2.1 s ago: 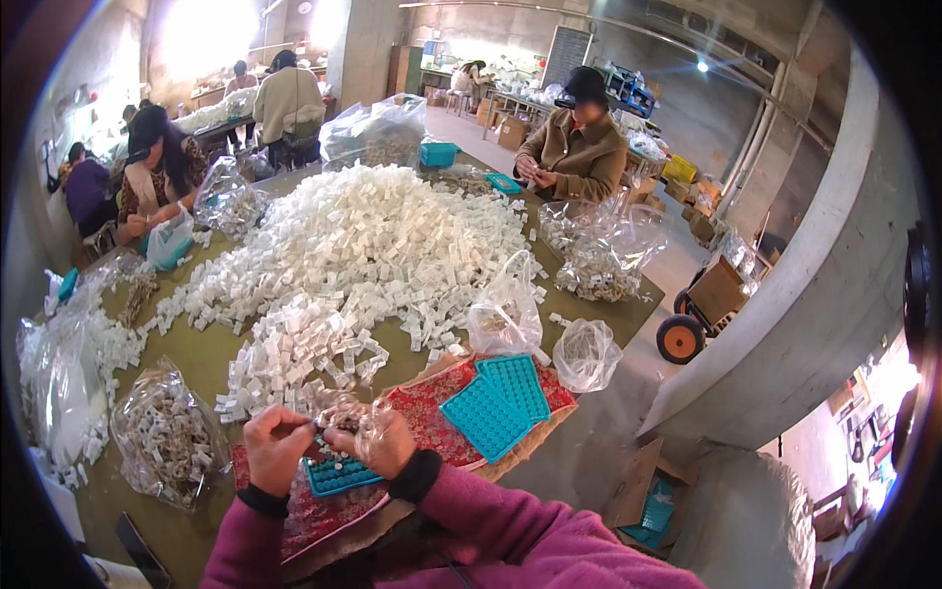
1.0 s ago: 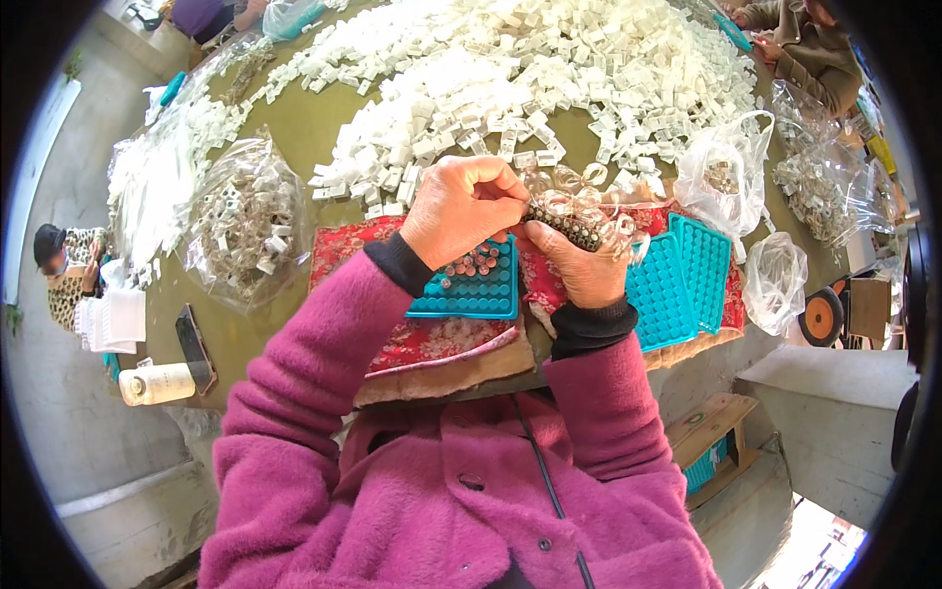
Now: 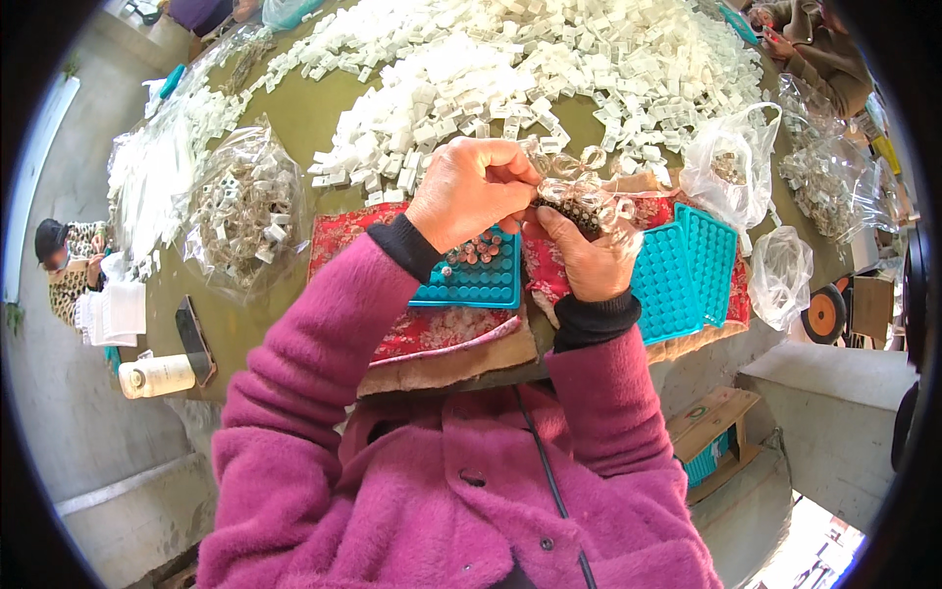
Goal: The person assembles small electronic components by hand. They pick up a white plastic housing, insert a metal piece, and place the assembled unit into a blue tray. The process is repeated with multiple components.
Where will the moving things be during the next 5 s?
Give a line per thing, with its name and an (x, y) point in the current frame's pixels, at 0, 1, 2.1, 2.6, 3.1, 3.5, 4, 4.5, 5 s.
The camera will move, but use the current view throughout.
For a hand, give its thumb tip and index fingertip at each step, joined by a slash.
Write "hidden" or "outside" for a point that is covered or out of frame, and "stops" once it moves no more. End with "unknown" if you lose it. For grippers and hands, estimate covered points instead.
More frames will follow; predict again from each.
bundle of coiled wire lights: (584, 203) (551, 140) stops
coiled wire light with switch: hidden (520, 198) (543, 192) (544, 192) (525, 224) (491, 279) (457, 321) (454, 329) (439, 323)
left hand: (525, 193)/(530, 190) (502, 200)/(505, 190) (511, 191)/(514, 182) (540, 204)/(545, 193) (503, 236)/(516, 217) (475, 289)/(478, 265) (450, 337)/(441, 315) (442, 343)/(431, 324) (435, 341)/(419, 315)
right hand: (544, 214)/(552, 190) (521, 214)/(531, 192) (548, 211)/(560, 203) (543, 227)/(571, 192) (525, 246)/(546, 195) (502, 281)/(507, 273) (473, 323)/(471, 311) (477, 324)/(477, 317) (453, 329)/(449, 308)

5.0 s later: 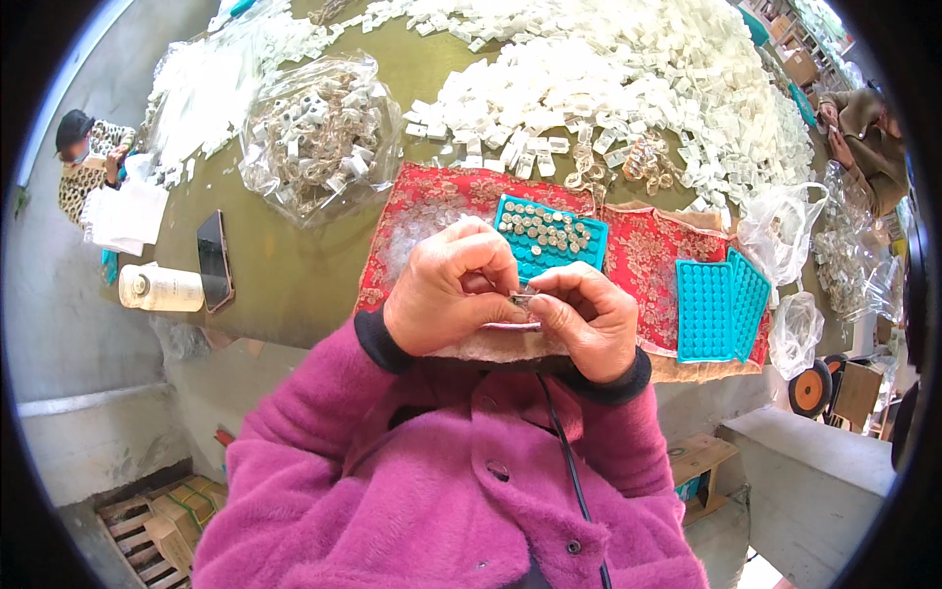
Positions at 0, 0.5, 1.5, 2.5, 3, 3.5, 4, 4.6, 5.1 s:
coiled wire light with switch: (523, 297) (536, 278) (552, 292) (533, 333) (537, 335) (541, 337) (528, 364) (530, 363) (538, 368)
white plastic housing: hidden hidden (538, 275) (499, 315) (519, 333) (517, 309) (515, 303) (520, 299) (546, 317)
silver button battery: hidden hidden hidden hidden hidden hidden hidden (575, 247) (542, 322)
left hand: (514, 314)/(510, 284) (494, 177)/(492, 161) (522, 278)/(531, 251) (507, 333)/(518, 297) (525, 335)/(533, 311) (516, 317)/(533, 303) (518, 327)/(534, 307) (525, 320)/(539, 301) (541, 340)/(550, 304)
right hand: (533, 307)/(534, 285) (543, 296)/(549, 272) (565, 300)/(572, 286) (543, 336)/(545, 327) (543, 326)/(554, 322) (553, 322)/(557, 315) (572, 256)/(584, 241) (578, 255)/(586, 246) (553, 325)/(556, 326)

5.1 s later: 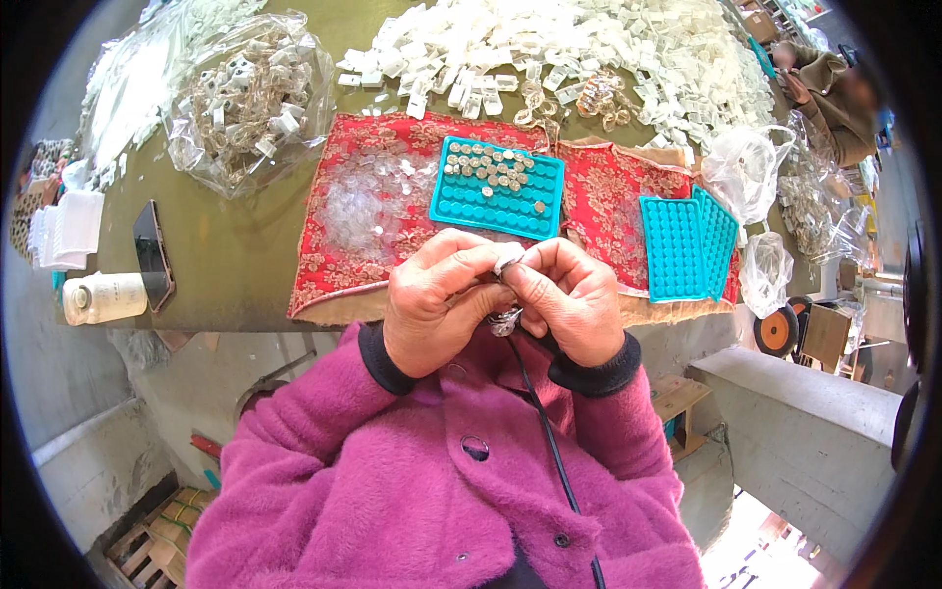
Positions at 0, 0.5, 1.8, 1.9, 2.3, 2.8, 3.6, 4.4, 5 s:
coiled wire light with switch: (503, 320) (512, 334) (505, 327) (505, 335) (499, 347) (485, 340) (480, 323) (484, 339) (509, 326)
white plastic housing: (506, 264) (517, 272) (505, 251) (505, 256) (506, 275) (476, 262) (459, 245) (490, 255) (487, 252)
silver button battery: (487, 191) (487, 191) (487, 191) (487, 191) (487, 191) (487, 191) (486, 191) (490, 273) hidden
left hand: (503, 289)/(509, 248) (509, 296)/(520, 262) (497, 281)/(511, 257) (497, 287)/(513, 267) (500, 291)/(523, 280) (473, 283)/(498, 257) (450, 271)/(466, 243) (483, 290)/(496, 262) (489, 284)/(499, 247)
right hand: (515, 271)/(517, 272) (529, 279)/(528, 262) (514, 281)/(520, 265) (510, 292)/(521, 258) (707, 250)/(788, 230) (641, 289)/(652, 281) (492, 191)/(497, 182) (502, 281)/(509, 264) (529, 280)/(525, 267)

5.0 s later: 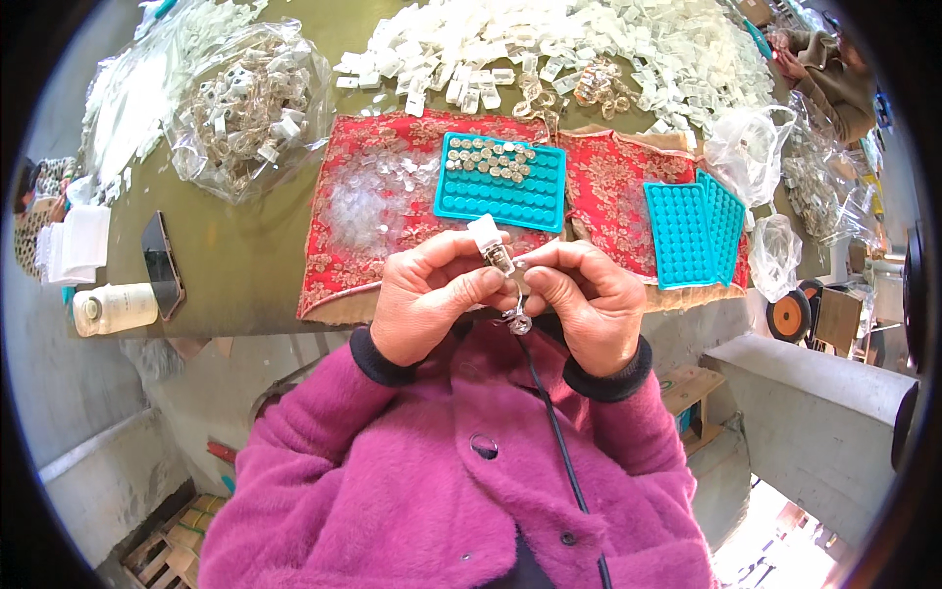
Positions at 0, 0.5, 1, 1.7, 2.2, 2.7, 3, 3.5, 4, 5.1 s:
coiled wire light with switch: (517, 318) (515, 328) (513, 324) (499, 327) (493, 310) (508, 341) (500, 371) (493, 366) hidden (413, 339)
white plastic housing: (492, 244) (496, 252) (506, 264) (500, 246) (481, 246) (474, 280) (438, 316) (440, 306) (437, 321) (435, 282)
left hand: (495, 276)/(503, 239) (497, 285)/(507, 249) (507, 296)/(510, 257) (505, 289)/(509, 255) (487, 274)/(499, 253) (467, 306)/(468, 252) (436, 332)/(429, 298) (429, 320)/(426, 291) (439, 335)/(435, 302) (418, 289)/(426, 256)
right hand: (535, 271)/(531, 258) (523, 285)/(527, 261) (522, 280)/(517, 288) (523, 266)/(518, 279) (527, 257)/(525, 258) (489, 293)/(482, 313) (461, 300)/(460, 326) (464, 297)/(456, 318) (447, 325)/(445, 328) (461, 276)/(467, 266)

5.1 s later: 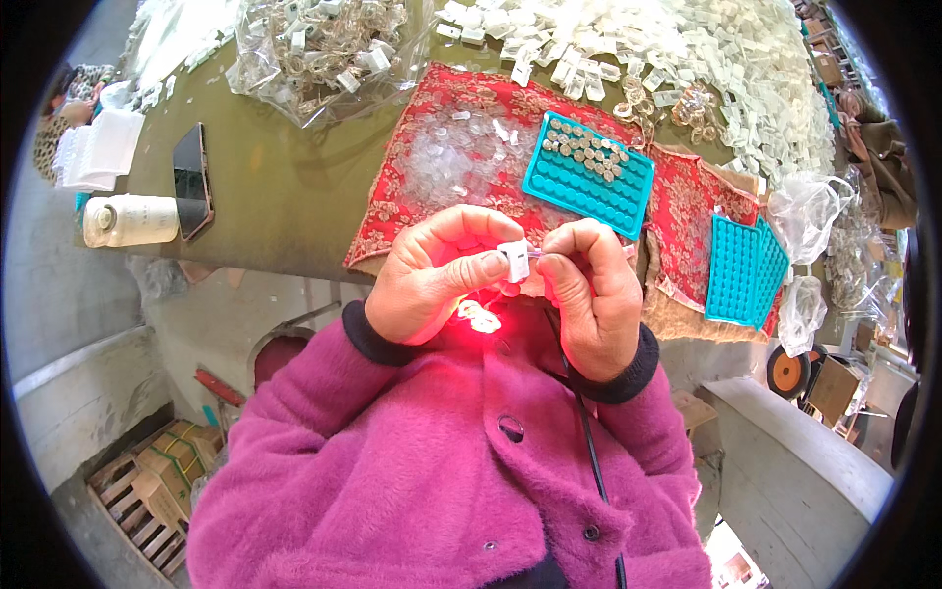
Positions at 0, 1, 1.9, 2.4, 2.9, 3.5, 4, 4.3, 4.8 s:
white plastic housing: (514, 261) (392, 72) hidden hidden hidden hidden hidden hidden hidden
coiled wire light with switch: hidden hidden hidden (526, 204) (482, 243) (496, 253) (518, 251) (517, 249) (566, 224)
white plastic housing: hidden hidden hidden (522, 70) (522, 70) (522, 70) (522, 70) (517, 59) (536, 205)
left hand: (496, 264)/(509, 231) (377, 89)/(391, 55) (589, 212)/(594, 172) (514, 227)/(512, 199) (471, 264)/(466, 236) (481, 269)/(474, 236) (518, 121)/(507, 95) (515, 65)/(514, 46) (541, 226)/(559, 191)
right hand: (541, 261)/(549, 252) (593, 247)/(598, 234) (656, 170)/(660, 137) (537, 216)/(552, 179) (495, 253)/(497, 242) (509, 261)/(516, 247) (525, 257)/(536, 241) (528, 251)/(535, 238) (576, 234)/(589, 221)

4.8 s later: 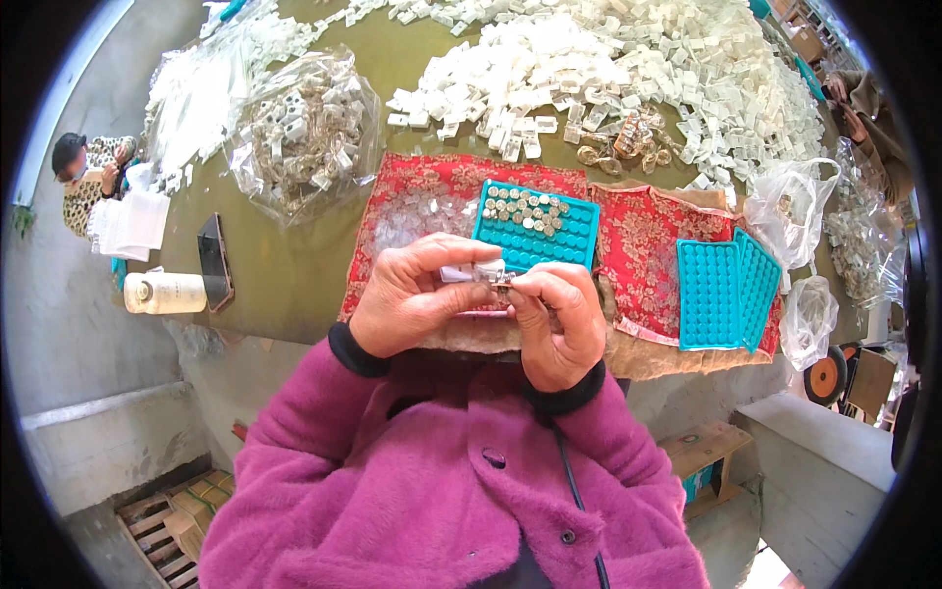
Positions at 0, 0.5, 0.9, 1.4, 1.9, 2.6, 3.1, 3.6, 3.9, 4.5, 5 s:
coiled wire light with switch: (502, 286) (491, 310) (478, 314) (500, 319) (500, 313) (508, 314) (494, 316) (501, 323) (513, 330) (513, 344) (508, 351)
white plastic housing: (474, 272) (466, 304) (458, 309) (458, 301) (474, 309) (458, 291) (465, 306) (487, 284) (505, 276) (510, 293) (510, 288)
left hand: (482, 290)/(493, 256) (475, 319)/(475, 289) (465, 322)/(469, 286) (469, 318)/(469, 286) (485, 325)/(484, 293) (462, 302)/(476, 279) (472, 319)/(484, 304) (489, 308)/(503, 285) (505, 313)/(518, 281) (511, 328)/(525, 296) (503, 324)/(520, 298)
right hand: (512, 293)/(519, 280) (489, 315)/(497, 301) (481, 320)/(483, 305) (493, 314)/(503, 305) (504, 313)/(517, 306) (560, 238)/(569, 210) (554, 242)/(561, 230) (551, 252)/(558, 245) (526, 307)/(521, 295) (529, 319)/(521, 298) (525, 322)/(513, 307)

